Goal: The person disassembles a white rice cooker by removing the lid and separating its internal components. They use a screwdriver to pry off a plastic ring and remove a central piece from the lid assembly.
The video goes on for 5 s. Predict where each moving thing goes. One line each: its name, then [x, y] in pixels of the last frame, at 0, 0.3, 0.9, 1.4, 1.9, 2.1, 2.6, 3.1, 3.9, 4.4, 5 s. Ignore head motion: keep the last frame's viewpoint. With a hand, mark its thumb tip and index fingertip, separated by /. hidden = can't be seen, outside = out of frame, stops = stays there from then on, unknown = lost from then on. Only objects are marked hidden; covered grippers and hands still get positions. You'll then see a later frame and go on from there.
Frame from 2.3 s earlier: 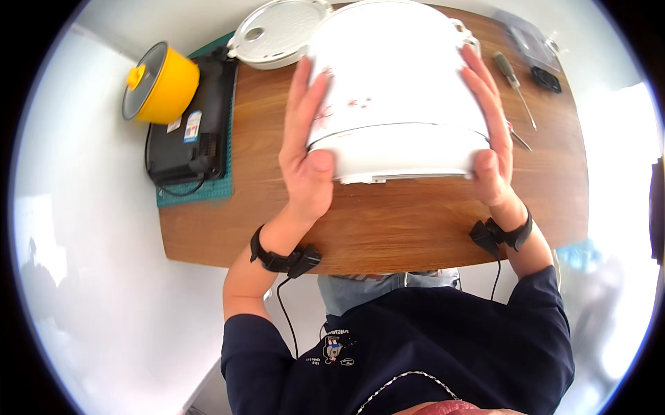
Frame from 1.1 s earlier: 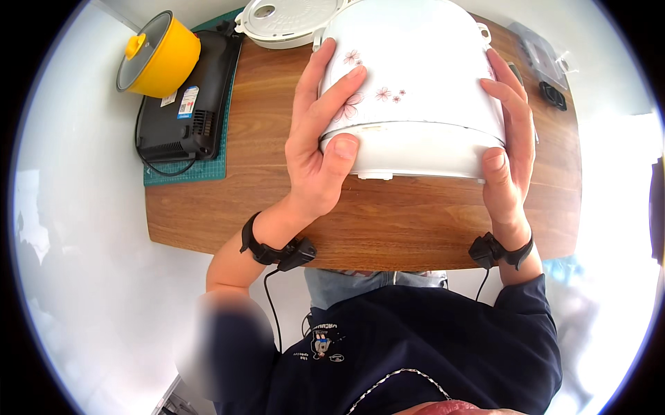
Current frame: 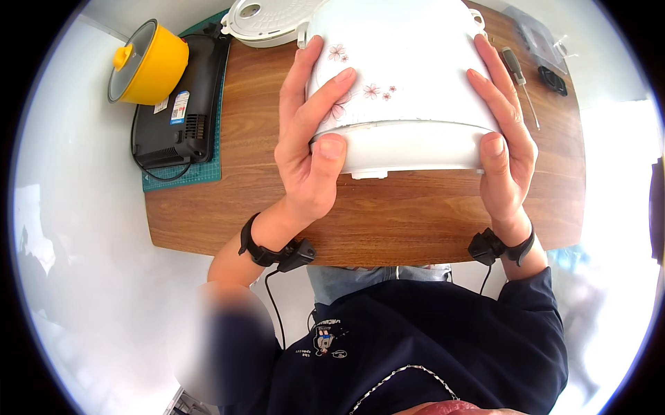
white rice cooker body: [400, 85] [402, 85] [399, 81] [405, 74] [418, 74] [415, 69] [388, 59] [376, 48] [409, 63] [409, 61] [410, 48]
left hand: [335, 144]/[357, 76] [349, 145]/[367, 84] [354, 132]/[366, 85] [353, 181]/[315, 48] [350, 151]/[305, 53] [316, 138]/[298, 42] [253, 88]/[290, 61] [252, 75]/[287, 46] [367, 136]/[315, 39] [373, 138]/[326, 46] [311, 75]/[317, 47]
right hand: [485, 145]/[465, 74] [495, 149]/[473, 77] [487, 162]/[474, 74] [473, 182]/[508, 60] [454, 174]/[486, 64] [461, 190]/[494, 63] [415, 178]/[469, 68] [430, 153]/[461, 62] [480, 100]/[486, 57] [477, 98]/[487, 72] [476, 92]/[481, 69]

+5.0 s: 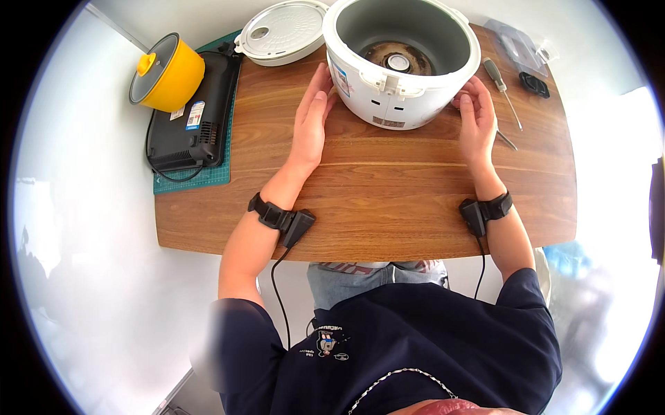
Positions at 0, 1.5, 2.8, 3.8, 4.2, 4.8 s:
white rice cooker body: [400, 62] [403, 59] [389, 56] [397, 68] [387, 62] [411, 43]
left hand: [318, 88]/[323, 65] [333, 104]/[339, 76] [352, 106]/[325, 81] [329, 101]/[333, 86] [316, 94]/[322, 76] [346, 65]/[345, 62]
right hand: [462, 96]/[465, 76] [466, 91]/[461, 74] [458, 93]/[443, 72] [461, 94]/[450, 84] [461, 95]/[444, 92] [413, 106]/[461, 74]

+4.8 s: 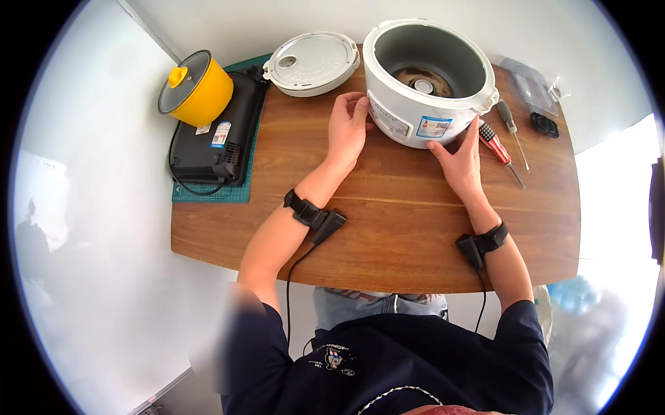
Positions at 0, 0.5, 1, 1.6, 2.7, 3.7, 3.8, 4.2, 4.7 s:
white rice cooker body: [428, 82] [419, 53] [416, 53] [414, 65] stops
round metal inner lid plate: [313, 60] [316, 57] [309, 55] [357, 134] [394, 133] [470, 171] [467, 172] stops
white plastic lid ring: [313, 62] [316, 59] [309, 58] [357, 136] [379, 150] [359, 136] [357, 134] [321, 110] [276, 98]
white plastic outer lid: [313, 67] [316, 63] [312, 62] [358, 141] [360, 164] [360, 164] [360, 164] [359, 157] [319, 112]
left hand: [366, 99]/[364, 95] [333, 94]/[332, 56] [308, 88]/[316, 62] [344, 174]/[362, 154] [353, 147]/[333, 104] [311, 126]/[308, 111] [308, 123]/[305, 108] [278, 116]/[281, 104] [247, 115]/[250, 103]
right hand: [426, 143]/[474, 112] [407, 101]/[465, 85] [404, 94]/[461, 80] [417, 99]/[460, 83] [390, 109]/[377, 99] [463, 158]/[456, 152] [460, 157]/[454, 153] [428, 152]/[426, 144] [362, 118]/[360, 122]

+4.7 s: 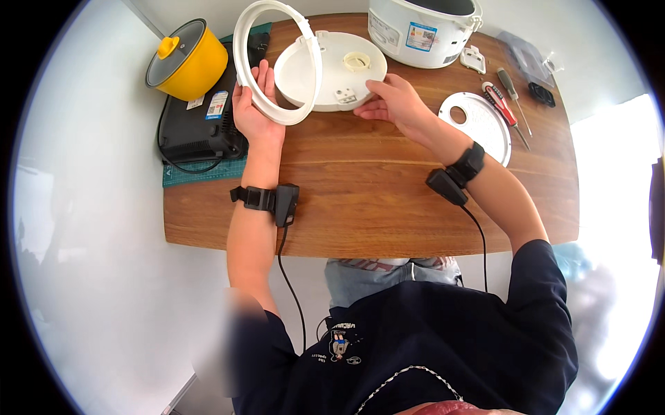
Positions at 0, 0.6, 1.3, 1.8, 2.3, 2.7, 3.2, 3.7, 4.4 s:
round metal inner lid plate: [476, 130] [476, 130] [473, 132] [471, 129] [471, 130] [473, 130] [471, 129] [471, 126] [466, 103]
white plastic lid ring: [277, 62] [328, 93] [371, 148] stops
white plastic outer lid: [330, 71] [311, 43] [311, 43] [311, 43] [311, 43] [318, 34] [314, 37] [313, 48] [315, 56]
left hand: [243, 85]/[246, 72] [278, 79]/[285, 63] [343, 105]/[347, 91] [341, 99]/[345, 85] [312, 79]/[310, 63] [297, 53]/[290, 47] [291, 55]/[285, 49] [306, 86]/[303, 78] [349, 206]/[355, 188]
right hand: [368, 80]/[365, 86] [361, 76]/[358, 73] [465, 174]/[465, 146] [460, 171]/[461, 153] [457, 170]/[461, 155] [456, 171]/[462, 156] [457, 170]/[461, 157] [471, 158]/[473, 152] [494, 123]/[493, 116]

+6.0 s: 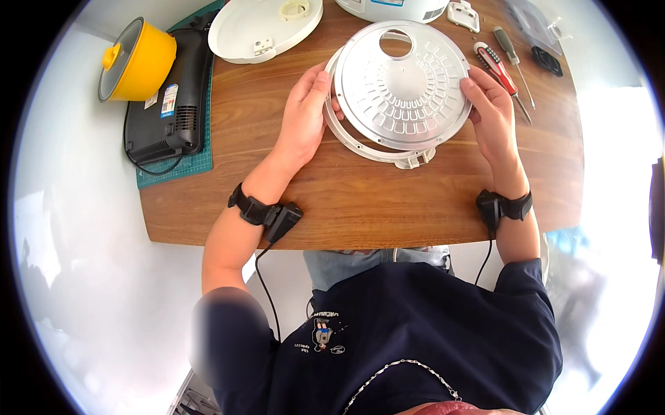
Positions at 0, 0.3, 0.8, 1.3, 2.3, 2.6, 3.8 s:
round metal inner lid plate: [402, 85] [457, 61] [399, 89] [390, 90] stops
white plastic lid ring: [387, 104] [387, 102] [390, 100] [389, 95] [384, 92] [383, 91] [383, 86]
left hand: [324, 71]/[341, 66] [329, 80]/[340, 64] [329, 72]/[340, 58] [334, 78]/[336, 54] [329, 77]/[330, 52] [326, 78]/[328, 51] [319, 82]/[314, 45]
right hand: [468, 79]/[455, 66] [513, 81]/[504, 72] [459, 88]/[454, 79] [444, 93]/[460, 93] [441, 91]/[444, 75] [440, 92]/[444, 74] [446, 99]/[450, 69]

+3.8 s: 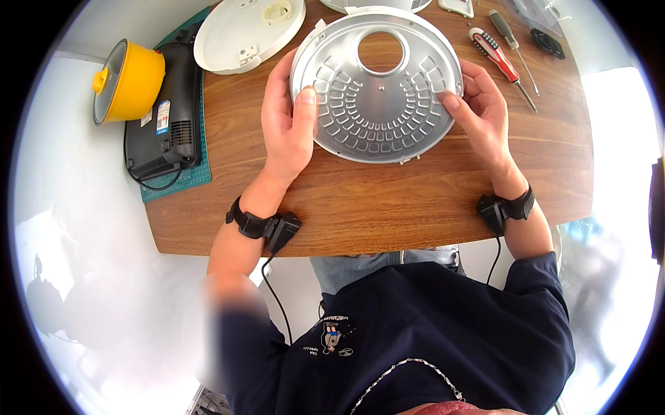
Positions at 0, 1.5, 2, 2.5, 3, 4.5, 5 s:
round metal inner lid plate: [377, 93] [379, 88] [378, 87] [381, 84] [389, 87] [399, 96] [393, 120]
white plastic lid ring: [376, 85] [378, 89] [377, 88] [377, 84] [380, 86] [390, 106] [390, 119]
left hand: [306, 89]/[298, 51] [323, 82]/[328, 64] [322, 82]/[326, 63] [296, 76]/[323, 53] [296, 72]/[329, 53] [311, 73]/[340, 62] [336, 86]/[352, 69]
right hand: [443, 96]/[445, 61] [464, 72]/[436, 62] [454, 78]/[437, 61] [450, 86]/[443, 59] [454, 79]/[445, 59] [473, 67]/[461, 63] [452, 77]/[448, 67]

